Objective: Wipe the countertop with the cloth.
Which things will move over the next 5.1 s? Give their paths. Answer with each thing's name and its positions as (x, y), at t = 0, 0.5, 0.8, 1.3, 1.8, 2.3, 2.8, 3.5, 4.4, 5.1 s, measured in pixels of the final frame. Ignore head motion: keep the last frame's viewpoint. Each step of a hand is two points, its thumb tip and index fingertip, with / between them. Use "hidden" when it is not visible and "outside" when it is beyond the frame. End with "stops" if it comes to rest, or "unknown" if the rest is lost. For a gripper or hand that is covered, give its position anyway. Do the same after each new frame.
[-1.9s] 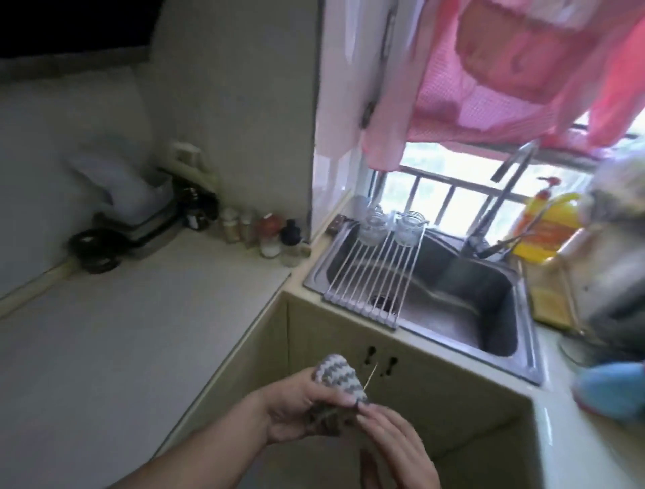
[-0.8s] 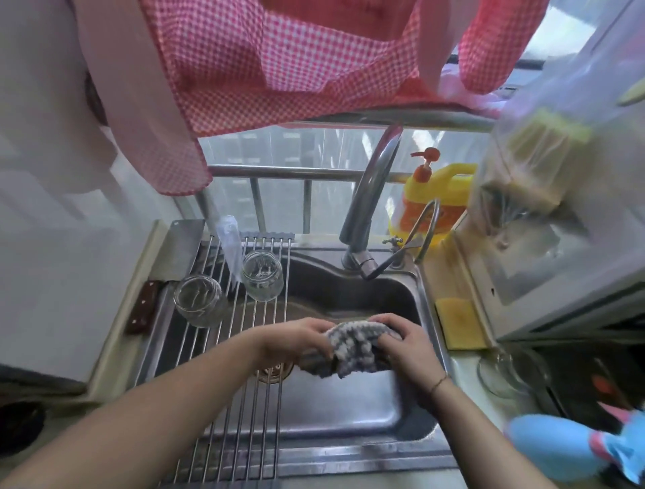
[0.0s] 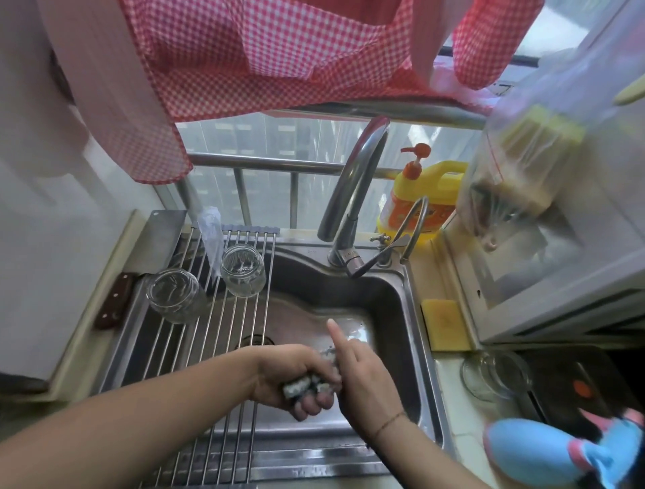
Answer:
gray and white striped cloth: (314, 379) (325, 350) (331, 334) (340, 310) (335, 322) (329, 335) (343, 361) outside outside outside
left hand: (337, 385)/(335, 390) (315, 367)/(313, 369) (327, 332)/(318, 337) (332, 313)/(327, 328) (340, 299)/(335, 326) (342, 287)/(316, 309) (347, 330)/(333, 331) outside outside outside
right hand: (334, 386)/(327, 321) (337, 365)/(328, 368) (324, 375)/(335, 359) (347, 350)/(363, 318) (343, 293)/(346, 320) (331, 295)/(322, 320) (345, 364)/(341, 348) outside outside outside

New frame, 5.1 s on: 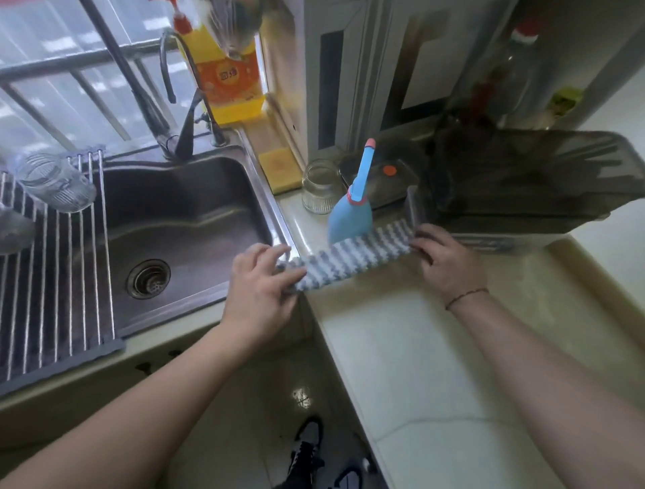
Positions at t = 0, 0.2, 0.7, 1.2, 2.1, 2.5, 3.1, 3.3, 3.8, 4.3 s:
gray and white striped cloth: (350, 256) (351, 284) (362, 289) (397, 343) (459, 451) outside outside outside outside outside
left hand: (293, 290)/(300, 273) (292, 319)/(300, 306) (314, 320)/(320, 316) (328, 387)/(342, 380) outside outside outside outside outside outside
right hand: (419, 254)/(412, 244) (410, 276)/(404, 275) (433, 280)/(429, 274) (484, 329)/(469, 321) (566, 441)/(543, 426) outside outside outside outside outside

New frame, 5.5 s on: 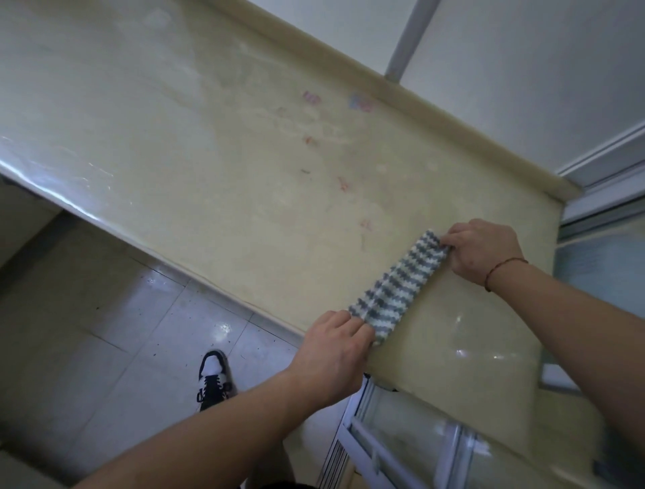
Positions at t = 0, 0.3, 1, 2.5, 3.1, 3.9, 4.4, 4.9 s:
gray and white striped cloth: (398, 289) (423, 306) (384, 252) hidden outside outside outside outside
left hand: (357, 350)/(359, 351) (369, 353)/(374, 350) (338, 243)/(352, 249) outside outside outside outside outside
right hand: (452, 246)/(440, 242) (480, 281)/(483, 280) (432, 239)/(435, 249) outside outside outside outside outside

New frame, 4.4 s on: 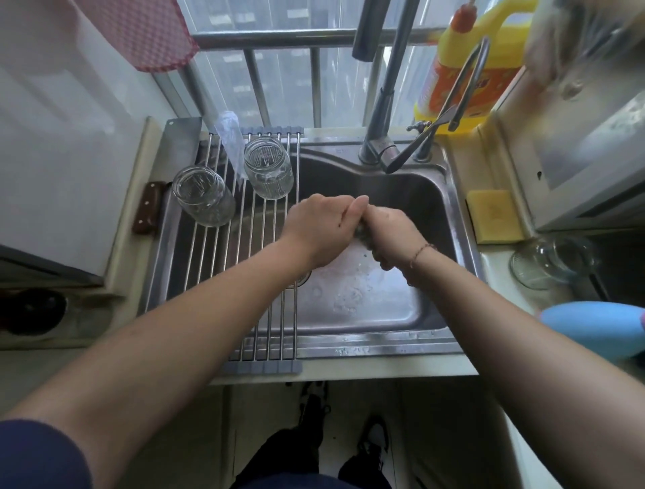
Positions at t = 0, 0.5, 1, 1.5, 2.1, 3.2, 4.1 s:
gray and white striped cloth: (361, 232) (417, 318) outside outside hidden outside hidden
left hand: (363, 195)/(343, 224) (406, 312)/(426, 293) outside unknown
right hand: (361, 202)/(365, 234) (437, 309)/(431, 295) outside unknown

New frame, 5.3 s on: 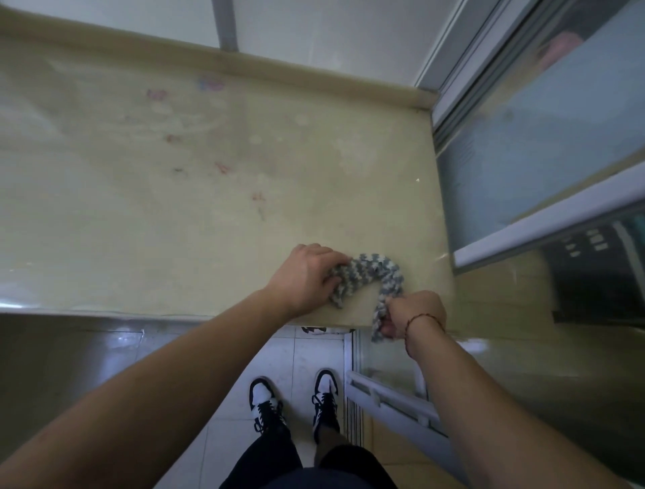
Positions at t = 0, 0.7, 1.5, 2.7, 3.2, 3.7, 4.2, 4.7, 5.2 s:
gray and white striped cloth: (373, 270) (347, 269) (148, 252) outside outside outside hidden outside outside
left hand: (332, 279)/(343, 261) (347, 306)/(336, 281) (135, 291)/(138, 277) outside outside outside unknown
right hand: (380, 305)/(382, 312) (366, 281)/(367, 267) (156, 256)/(151, 241) outside outside outside unknown

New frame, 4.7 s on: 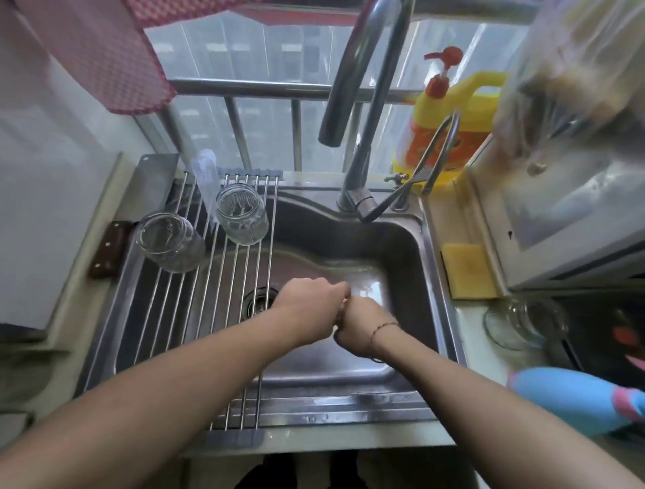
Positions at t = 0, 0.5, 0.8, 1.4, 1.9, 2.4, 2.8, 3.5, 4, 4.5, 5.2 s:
gray and white striped cloth: (326, 327) (327, 312) (312, 311) (342, 348) (342, 315) (342, 285) (342, 262) (342, 281) (342, 294) (428, 378) outside
left hand: (329, 306)/(342, 292) (328, 321)/(329, 324) (326, 287)/(345, 307) (362, 371)/(368, 359) (345, 309)/(350, 266) (352, 281)/(349, 251) (354, 302)/(340, 292) (337, 267)/(330, 266) (333, 322)/(335, 283) (385, 347)/(378, 359) outside
right hand: (342, 330)/(339, 332) (329, 316)/(341, 300) (335, 333)/(323, 295) (340, 336)/(334, 306) (358, 304)/(348, 271) (346, 289)/(355, 288) (362, 270)/(348, 240) (353, 291)/(356, 285) (371, 304)/(372, 270) (473, 384)/(451, 365) outside

